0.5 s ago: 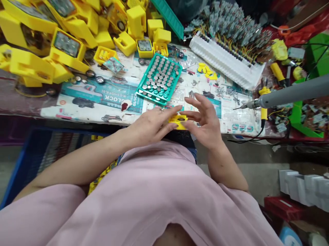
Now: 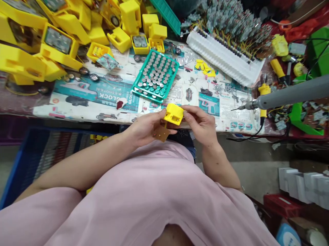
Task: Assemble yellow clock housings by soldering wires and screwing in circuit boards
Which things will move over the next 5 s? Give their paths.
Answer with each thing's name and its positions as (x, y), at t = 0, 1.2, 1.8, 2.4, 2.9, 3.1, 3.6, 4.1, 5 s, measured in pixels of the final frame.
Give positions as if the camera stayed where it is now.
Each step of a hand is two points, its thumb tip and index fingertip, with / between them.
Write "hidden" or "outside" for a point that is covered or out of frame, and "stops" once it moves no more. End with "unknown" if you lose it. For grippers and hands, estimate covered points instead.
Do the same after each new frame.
yellow plastic housing: (174, 114) (172, 116) (171, 116) (170, 115) (172, 116) (172, 115) (172, 115) (138, 103) (121, 95)
small circuit board: (161, 132) (151, 120) (152, 116) (151, 115) (152, 116) (151, 116) (151, 119) (136, 126) (126, 121)
left hand: (168, 108)/(177, 115) (159, 127)/(158, 101) (152, 123)/(154, 105) (151, 123)/(152, 103) (152, 122)/(154, 110) (152, 122)/(154, 111) (155, 127)/(159, 109) (136, 96)/(154, 98) (119, 89)/(136, 91)
right hand: (184, 115)/(180, 109) (181, 122)/(181, 110) (174, 126)/(178, 104) (174, 125)/(176, 106) (174, 125)/(175, 107) (173, 125)/(176, 107) (173, 125)/(176, 106) (168, 91)/(166, 90) (155, 88)/(154, 90)

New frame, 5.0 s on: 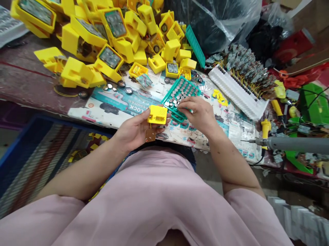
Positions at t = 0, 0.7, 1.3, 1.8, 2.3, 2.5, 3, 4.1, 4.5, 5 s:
yellow plastic housing: (158, 115) (158, 116) (159, 118) (167, 122) (168, 126) (169, 127) (167, 125) (154, 120) (160, 121) (162, 123)
small circuit board: (151, 135) (149, 135) (154, 137) (170, 139) (171, 141) (172, 142) (170, 141) (162, 135) (165, 135) (167, 139)
left hand: (154, 107)/(165, 109) (153, 109)/(160, 110) (156, 110)/(159, 106) (166, 123)/(169, 108) (169, 129)/(168, 114) (170, 131)/(169, 114) (165, 126)/(166, 113) (157, 123)/(152, 107) (168, 126)/(159, 110) (173, 130)/(162, 114)
right hand: (179, 108)/(177, 110) (178, 110)/(176, 111) (180, 112)/(178, 112) (178, 126)/(172, 124) (179, 132)/(173, 127) (181, 133)/(172, 128) (183, 130)/(178, 130) (172, 106)/(170, 108) (173, 124)/(168, 121) (172, 126)/(169, 126)

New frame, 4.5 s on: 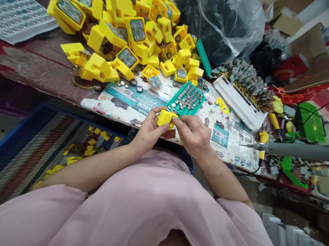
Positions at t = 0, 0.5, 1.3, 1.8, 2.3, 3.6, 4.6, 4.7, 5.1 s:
yellow plastic housing: (166, 119) (168, 122) (175, 122) (174, 117) (174, 117) (172, 122) (168, 122) (169, 122) (172, 125)
small circuit board: (169, 133) (171, 137) (177, 138) (181, 133) (194, 127) (188, 133) (191, 134) (190, 134) (188, 135)
silver button battery: (173, 120) (175, 121) (179, 122) (178, 114) (178, 115) (174, 120) (170, 120) (171, 121) (174, 123)
left hand: (174, 124)/(166, 109) (177, 129)/(168, 113) (171, 117)/(176, 113) (169, 113)/(177, 107) (171, 116)/(173, 109) (173, 120)/(175, 111) (171, 118)/(171, 115) (170, 118)/(171, 114) (174, 121)/(175, 117)
right hand: (178, 123)/(173, 120) (176, 125)/(174, 125) (176, 134)/(182, 117) (185, 136)/(192, 117) (190, 134)/(190, 124) (194, 133)/(194, 123) (192, 140)/(214, 123) (192, 140)/(213, 122) (190, 138)/(211, 120)

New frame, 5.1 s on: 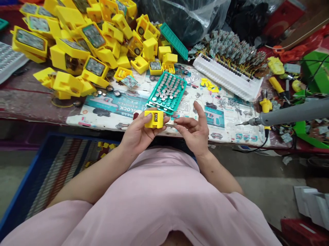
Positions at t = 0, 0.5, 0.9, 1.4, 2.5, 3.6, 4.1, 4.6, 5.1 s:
yellow plastic housing: (154, 119) (153, 119) (154, 118) (153, 117) (178, 127) (193, 131) stops
small circuit board: (172, 124) (171, 122) (171, 122) (170, 121) (208, 129) (189, 144) hidden hidden hidden
small round speaker: hidden hidden hidden hidden hidden (192, 127) (196, 126) stops
left hand: (154, 114)/(155, 110) (151, 114)/(155, 111) (152, 113)/(157, 108) (149, 112)/(156, 107) (185, 131)/(186, 121) (191, 129)/(191, 121) (191, 128)/(188, 124) (195, 129)/(189, 128) (195, 128)/(191, 131)
right hand: (174, 127)/(192, 103) (175, 126)/(180, 106) (172, 122)/(171, 122) (169, 126)/(169, 122) (206, 131)/(205, 126) (202, 142)/(204, 131) (191, 136)/(198, 117) (190, 132)/(196, 117) (189, 133)/(195, 116)

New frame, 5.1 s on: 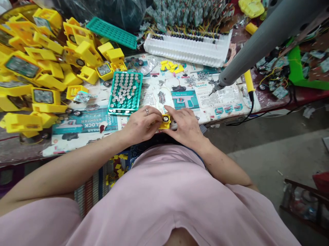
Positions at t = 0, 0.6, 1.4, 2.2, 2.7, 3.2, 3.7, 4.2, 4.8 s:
small round speaker: (166, 119) (164, 115) (173, 104) (176, 104) (175, 104) (175, 104) (175, 104) (175, 104) (178, 105)
yellow soldering iron: (249, 81) (249, 81) (249, 81) (244, 79) (276, 104) (296, 131) outside (309, 140) (233, 138)
left hand: (161, 121)/(161, 125) (161, 112)/(157, 114) (166, 107)/(164, 109) (178, 103)/(174, 105) (296, 110)/(289, 106) (309, 126)/(306, 133) (214, 135)/(212, 141) (161, 107)/(160, 105) (173, 108)/(170, 111)
right hand: (160, 127)/(162, 107) (165, 119)/(162, 107) (187, 112)/(180, 107) (247, 91)/(247, 90) (270, 127)/(279, 118) unknown

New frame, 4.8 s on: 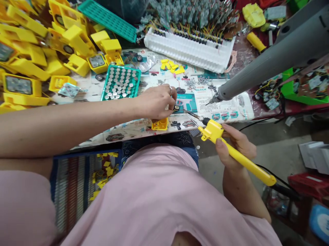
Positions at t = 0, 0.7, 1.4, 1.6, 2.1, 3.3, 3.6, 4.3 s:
small round speaker: (176, 108) (178, 108) (177, 108) (178, 108) (177, 108) (178, 90) (201, 72) (259, 79)
yellow soldering iron: (229, 147) (213, 145) (210, 145) (212, 146) (208, 145) (289, 160) outside outside
left hand: (171, 111)/(168, 114) (173, 115)/(169, 117) (171, 113)/(168, 117) (170, 113)/(168, 117) (169, 112)/(168, 117) (169, 95)/(174, 93) (202, 79)/(198, 77) (259, 79)/(260, 79)
right hand: (214, 139)/(221, 126) (198, 142)/(207, 143) (196, 142)/(203, 142) (196, 142)/(203, 143) (195, 143)/(200, 143) (273, 144)/(287, 140) (308, 151)/outside (278, 133)/(290, 129)

